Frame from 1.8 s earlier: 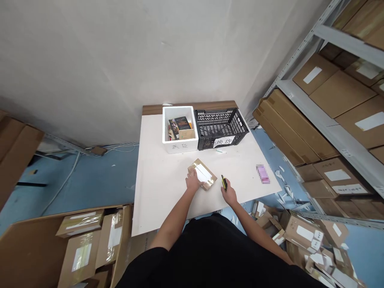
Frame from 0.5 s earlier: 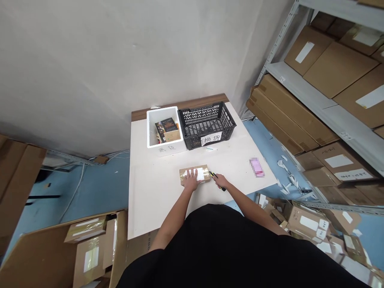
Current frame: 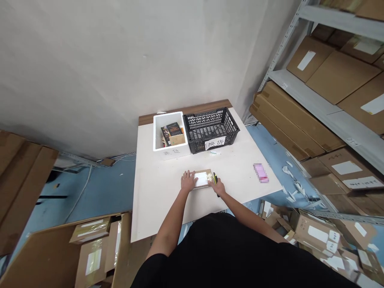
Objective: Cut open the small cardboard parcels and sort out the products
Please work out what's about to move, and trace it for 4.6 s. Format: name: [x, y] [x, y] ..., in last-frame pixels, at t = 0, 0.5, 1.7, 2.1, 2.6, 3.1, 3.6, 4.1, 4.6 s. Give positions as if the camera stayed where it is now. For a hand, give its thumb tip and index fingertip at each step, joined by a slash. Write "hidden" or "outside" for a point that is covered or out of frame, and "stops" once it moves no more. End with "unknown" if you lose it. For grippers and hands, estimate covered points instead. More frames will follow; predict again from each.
small taped cardboard parcel: [200, 178] [199, 179] [194, 178] [194, 180] [198, 178] [195, 181] [185, 180] [175, 185] [180, 183]
black and yellow utility knife: [216, 182] [213, 170] [217, 183] [219, 190] [211, 179] [205, 176] [196, 184] [185, 190] [177, 177]
left hand: [197, 178]/[194, 172] [195, 188]/[199, 175] [201, 185]/[199, 177] [202, 185]/[199, 177] [194, 182]/[189, 175] [187, 187]/[185, 184] [187, 191]/[182, 184] [175, 187]/[168, 179] [179, 190]/[175, 175]
right hand: [210, 181]/[215, 182] [205, 173]/[212, 172] [210, 178]/[214, 182] [212, 184]/[217, 188] [206, 179]/[210, 178] [204, 171]/[205, 172] [192, 177]/[195, 180] [180, 186]/[183, 185] [176, 179]/[177, 173]

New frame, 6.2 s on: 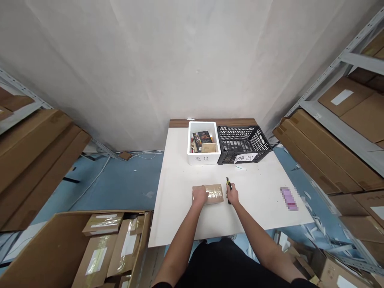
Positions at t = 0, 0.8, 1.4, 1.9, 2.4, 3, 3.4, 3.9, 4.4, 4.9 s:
small taped cardboard parcel: hidden [207, 193] [211, 190] [216, 193] [213, 190] [212, 190] [216, 189] [219, 190] [230, 194] [231, 196]
black and yellow utility knife: [229, 189] [231, 201] [223, 193] [231, 199] [236, 200] [234, 206] [240, 215] [256, 193] stops
right hand: [226, 184]/[227, 185] [224, 192]/[227, 199] [217, 189]/[222, 192] [222, 197]/[229, 197] [232, 189]/[233, 198] [228, 195]/[232, 204] [237, 208]/[239, 208] [240, 189]/[243, 186] [231, 191]/[234, 178] [234, 194]/[232, 184]

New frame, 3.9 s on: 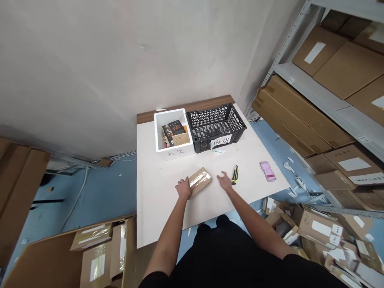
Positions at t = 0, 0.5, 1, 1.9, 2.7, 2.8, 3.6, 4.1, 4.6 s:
small taped cardboard parcel: [197, 182] [210, 183] [213, 186] [211, 183] [210, 183] [210, 185] [202, 180] [173, 192] [174, 191]
translucent white wrapping sheet: hidden hidden [211, 183] [211, 183] [211, 186] [211, 187] [204, 179] [211, 183] [209, 182]
left hand: [195, 183]/[188, 178] [204, 186]/[201, 187] [202, 186]/[202, 189] [217, 197]/[214, 196] [218, 199]/[215, 198] [217, 199]/[214, 199] [208, 195]/[205, 195] [174, 208]/[174, 203] [201, 189]/[204, 183]
right hand: [219, 176]/[223, 172] [210, 179]/[213, 166] [213, 182]/[212, 172] [215, 178]/[209, 165] [208, 185]/[203, 175] [207, 186]/[202, 174] [203, 173]/[199, 169] [211, 176]/[206, 166] [217, 187]/[212, 181]

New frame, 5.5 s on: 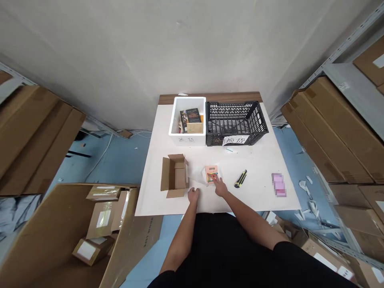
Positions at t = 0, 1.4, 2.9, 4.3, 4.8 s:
colorful peach product box: [212, 174] [213, 150] [208, 140] [195, 129] [195, 129]
left hand: [199, 188]/[197, 185] [210, 163]/[205, 148] [204, 150]/[200, 138] [208, 198]/[206, 187] [188, 185]/[191, 178]
right hand: [218, 190]/[213, 179] [228, 158]/[225, 148] [218, 147]/[217, 137] [220, 192]/[217, 185] [217, 179]/[219, 175]

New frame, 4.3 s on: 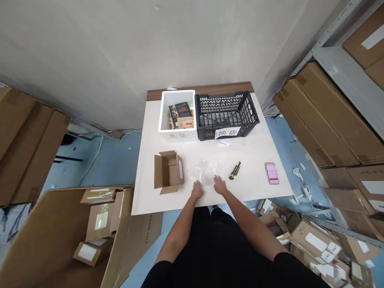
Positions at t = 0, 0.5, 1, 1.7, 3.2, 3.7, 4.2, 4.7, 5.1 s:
small taped cardboard parcel: [169, 171] [166, 174] [171, 187] [204, 179] hidden hidden hidden hidden hidden
translucent white wrapping sheet: [206, 173] [203, 177] [162, 196] [198, 198] hidden hidden hidden hidden hidden
left hand: [203, 192]/[202, 182] [181, 181]/[184, 174] [173, 202]/[178, 193] [197, 197]/[199, 194] [344, 252]/[360, 249] [203, 223]/[211, 212] unknown
right hand: [215, 185]/[212, 179] [209, 173]/[211, 169] [167, 191]/[165, 190] [209, 199]/[207, 195] [371, 268]/[383, 259] [229, 216]/[230, 202] [110, 222]/[96, 211] [61, 223]/[40, 216] [94, 203]/[84, 199]

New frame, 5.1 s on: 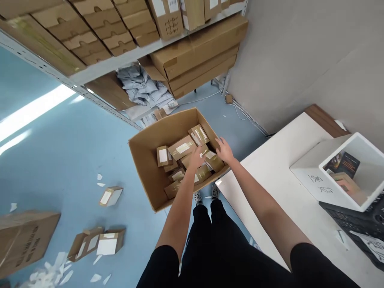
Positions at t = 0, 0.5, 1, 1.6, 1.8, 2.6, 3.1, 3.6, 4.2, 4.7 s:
black and yellow utility knife: [321, 267] [321, 267] [321, 267] [321, 267] [321, 267] [321, 267] [321, 267] [323, 254] [307, 215] [306, 227]
small taped cardboard parcel: [214, 161] [210, 159] [200, 154] [266, 180] [287, 214] [305, 215] [297, 218] stops
right hand: [218, 149]/[215, 139] [216, 160]/[213, 152] [206, 155]/[204, 147] [269, 189]/[277, 180] [292, 220]/[299, 213] [324, 264]/[335, 251] [319, 270]/[318, 267] [317, 250]/[322, 247] [303, 218]/[306, 209] [297, 233]/[303, 222]

